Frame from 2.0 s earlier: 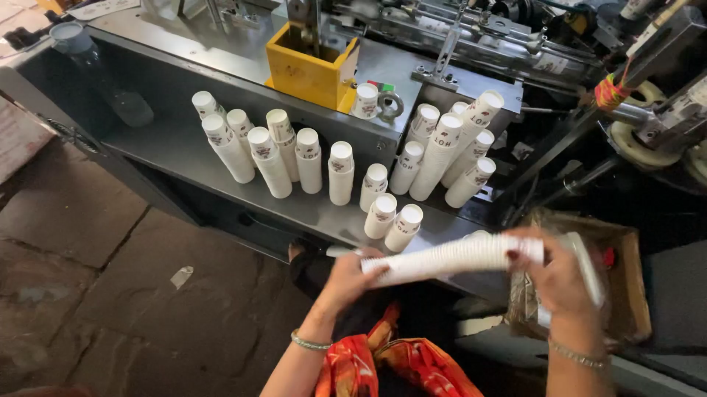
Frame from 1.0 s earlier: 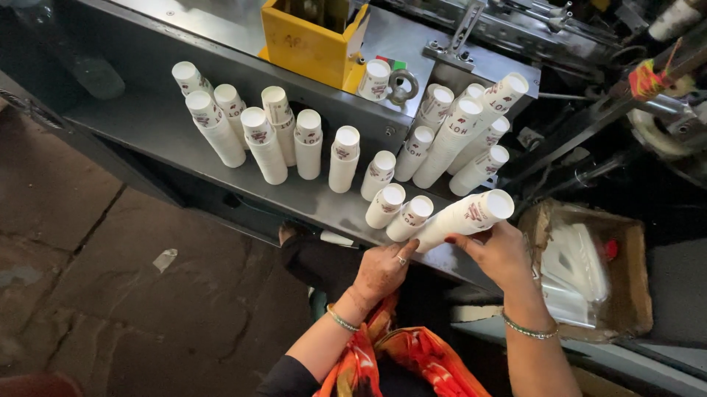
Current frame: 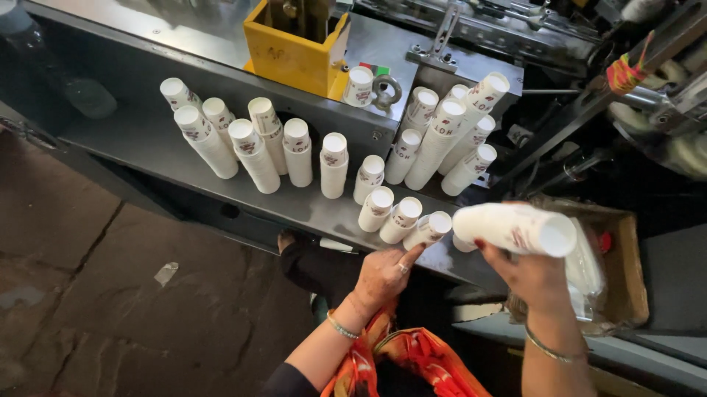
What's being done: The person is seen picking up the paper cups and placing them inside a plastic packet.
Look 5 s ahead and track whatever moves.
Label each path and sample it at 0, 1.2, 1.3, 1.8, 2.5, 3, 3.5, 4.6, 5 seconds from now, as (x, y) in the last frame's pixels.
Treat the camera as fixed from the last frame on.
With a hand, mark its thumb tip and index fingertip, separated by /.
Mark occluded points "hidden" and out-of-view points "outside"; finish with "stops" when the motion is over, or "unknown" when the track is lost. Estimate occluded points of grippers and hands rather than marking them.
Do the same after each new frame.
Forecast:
stack of white paper cups: (428, 230) (430, 232) (430, 232) (430, 232) (440, 209) (446, 201) stops
stack of white paper cups: (514, 229) (473, 244) (476, 244) (486, 225) stops
stack of white paper cups: (468, 169) (468, 169) (468, 169) (468, 169) (498, 179) (499, 260) (438, 230) (451, 223) (451, 223)
left hand: (408, 259)/(424, 242) (432, 267)/(449, 253) (433, 267)/(449, 253) (434, 271)/(431, 268) (447, 247)/(438, 251) (473, 278)/(470, 252) (404, 252)/(405, 248) (353, 225)/(353, 220) (344, 189)/(329, 176)
right hand: (473, 243)/(491, 215) (457, 250)/(470, 229) (459, 249)/(472, 226) (461, 243)/(482, 227) (485, 180)/(513, 163) (489, 273)/(500, 237) (435, 235)/(450, 206) (423, 293)/(427, 262) (429, 248)/(439, 227)

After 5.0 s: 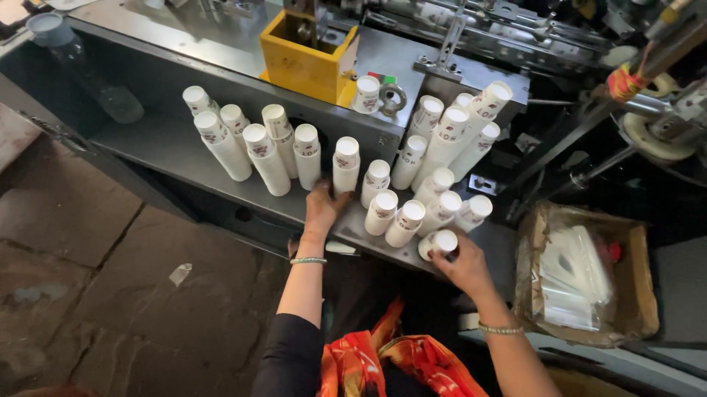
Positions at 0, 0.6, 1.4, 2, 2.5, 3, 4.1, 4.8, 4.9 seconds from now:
stack of white paper cups: (346, 169) (452, 241) (445, 226) (446, 227) (427, 237) stops
stack of white paper cups: (267, 160) (267, 160) (267, 160) (267, 160) (267, 160) (267, 160) (465, 305) (486, 241) (486, 240)
left hand: (350, 192)/(337, 179) (424, 276)/(410, 252) (408, 257)/(416, 244) (420, 260)/(434, 246) (403, 271)/(416, 255) (327, 220)/(328, 217) (444, 323)/(442, 295) (427, 277)/(441, 261) (428, 277)/(446, 261)
right hand: (431, 251)/(442, 231) (467, 244)/(475, 209) (446, 238)/(461, 206) (446, 240)/(457, 211) (466, 280)/(476, 246) (450, 267)/(458, 247) (441, 321)/(441, 287) (469, 261)/(480, 236) (468, 263)/(479, 236)

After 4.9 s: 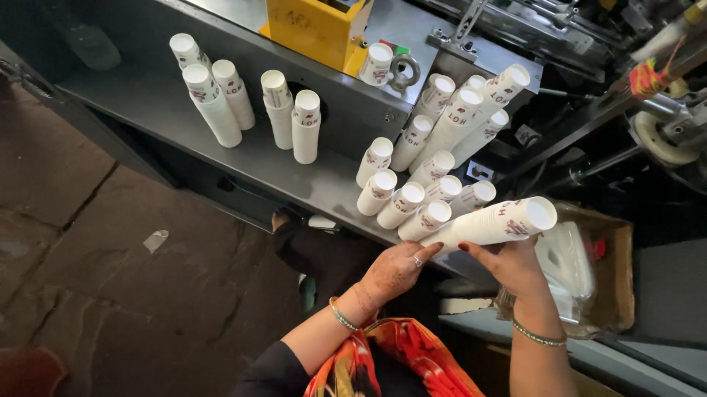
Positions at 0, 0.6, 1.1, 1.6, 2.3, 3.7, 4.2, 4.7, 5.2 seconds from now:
stack of white paper cups: (424, 221) (424, 221) (458, 214) (481, 195) stops
stack of white paper cups: (492, 224) (451, 237) (507, 214) stops
short stack of white paper cups: (400, 205) (400, 205) (400, 205) (400, 205) (403, 199) (403, 191) stops
stack of white paper cups: hidden (547, 225) (525, 266) (433, 224) (436, 209) (429, 203) stops
left hand: (421, 258)/(440, 243) (431, 258)/(444, 246) (452, 243)/(446, 239) (398, 235)/(394, 237) (420, 225)/(410, 232) (406, 232)/(416, 238) (398, 228)/(407, 226) (343, 217)/(352, 220) (375, 224)/(388, 223)
right hand: (462, 247)/(476, 221) (486, 238)/(493, 217) (485, 282)/(498, 257) (419, 246)/(425, 227) (443, 220)/(451, 190) (445, 248)/(444, 212) (431, 229)/(439, 203) (374, 53)/(390, 35) (404, 254)/(396, 196)

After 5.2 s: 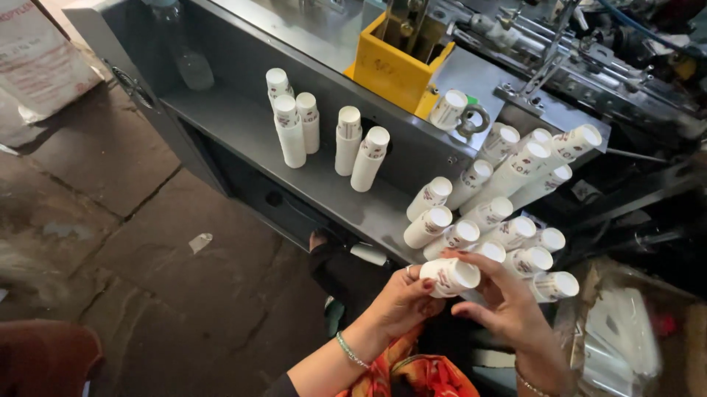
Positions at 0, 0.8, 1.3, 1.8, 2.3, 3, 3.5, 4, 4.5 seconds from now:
stack of white paper cups: (369, 159) (378, 165) (521, 312) (519, 297) (521, 292) (536, 272) stops
short stack of white paper cups: (428, 227) (428, 227) (428, 227) (428, 227) (428, 227) (428, 227) (428, 227) (430, 231) (437, 239)
short stack of white paper cups: (453, 239) (453, 239) (453, 239) (453, 239) (453, 239) (453, 239) (453, 239) (453, 239) (461, 259)
stack of white paper cups: (487, 255) (487, 255) (487, 255) (487, 255) (487, 255) (487, 255) (495, 253) (512, 250) (512, 250)
left hand: (427, 282)/(440, 282) (379, 194)/(366, 182) (472, 331)/(475, 302) (467, 306)/(464, 308) (475, 310)/(497, 299) (475, 303)/(476, 296) (489, 292)/(483, 295) (420, 229)/(411, 219) (429, 258)/(428, 234)
right hand: (459, 320)/(455, 259) (543, 355)/(559, 320) (557, 333)/(578, 297) (521, 312)/(541, 279) (522, 307)/(542, 278) (562, 349)/(583, 309) (511, 311)/(536, 291) (533, 321)/(546, 305) (469, 259)/(484, 247)

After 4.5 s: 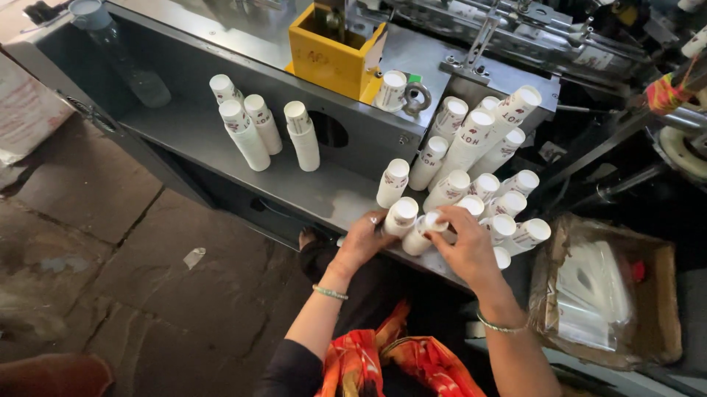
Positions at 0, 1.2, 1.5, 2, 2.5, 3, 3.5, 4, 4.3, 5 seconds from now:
stack of white paper cups: (302, 136) (302, 136) (307, 135) (333, 212) (416, 282) (491, 259) (476, 242) (478, 243) (446, 253) (451, 246)
stack of white paper cups: hidden hidden hidden hidden hidden hidden hidden hidden (502, 241) (472, 264)
left hand: (397, 237)/(393, 214) (342, 196)/(343, 192) (318, 152)/(303, 139) (342, 229)/(325, 215) (416, 297)/(412, 271) (468, 286)/(461, 261) (429, 271)/(436, 261) (436, 274)/(450, 261) (435, 274)/(450, 262) (420, 284)/(429, 272)
right hand: (428, 231)/(440, 218) (488, 243)/(484, 232) (512, 266)/(523, 250) (454, 280)/(462, 266) (439, 267)/(460, 250) (482, 276)/(499, 247) (470, 257)/(478, 231) (468, 260)/(473, 232) (482, 257)/(493, 227) (463, 281)/(475, 259)

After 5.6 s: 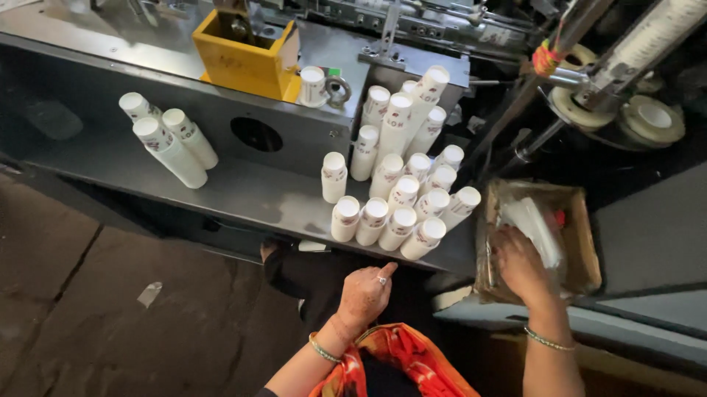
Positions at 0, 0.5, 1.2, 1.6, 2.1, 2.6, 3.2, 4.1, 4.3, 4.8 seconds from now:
stack of white paper cups: (423, 238) (423, 238) (423, 238) (423, 238) (423, 238) (423, 238) (424, 304) hidden hidden hidden
clear plastic packet: hidden (529, 242) (519, 272) (469, 313) (451, 314) (474, 254) (422, 309) hidden hidden hidden
clear plastic packet: hidden hidden hidden hidden hidden hidden hidden hidden (522, 252) (540, 251)
left hand: (389, 276)/(396, 265) (419, 279)/(427, 269) (456, 271)/(457, 269) (453, 278)/(451, 281) (438, 288)/(432, 303) (433, 251)/(439, 250) (420, 265)/(424, 261) (437, 266)/(436, 267) (438, 270)/(438, 270) (435, 258)/(441, 260)
right hand: (507, 253)/(499, 232) (550, 236)/(550, 229) (543, 277)/(544, 275) (493, 297)/(485, 290) (450, 304)/(451, 300) (467, 226)/(467, 226) (446, 259)/(446, 257) (563, 293)/(559, 290) (509, 242)/(509, 237) (557, 242)/(550, 240)

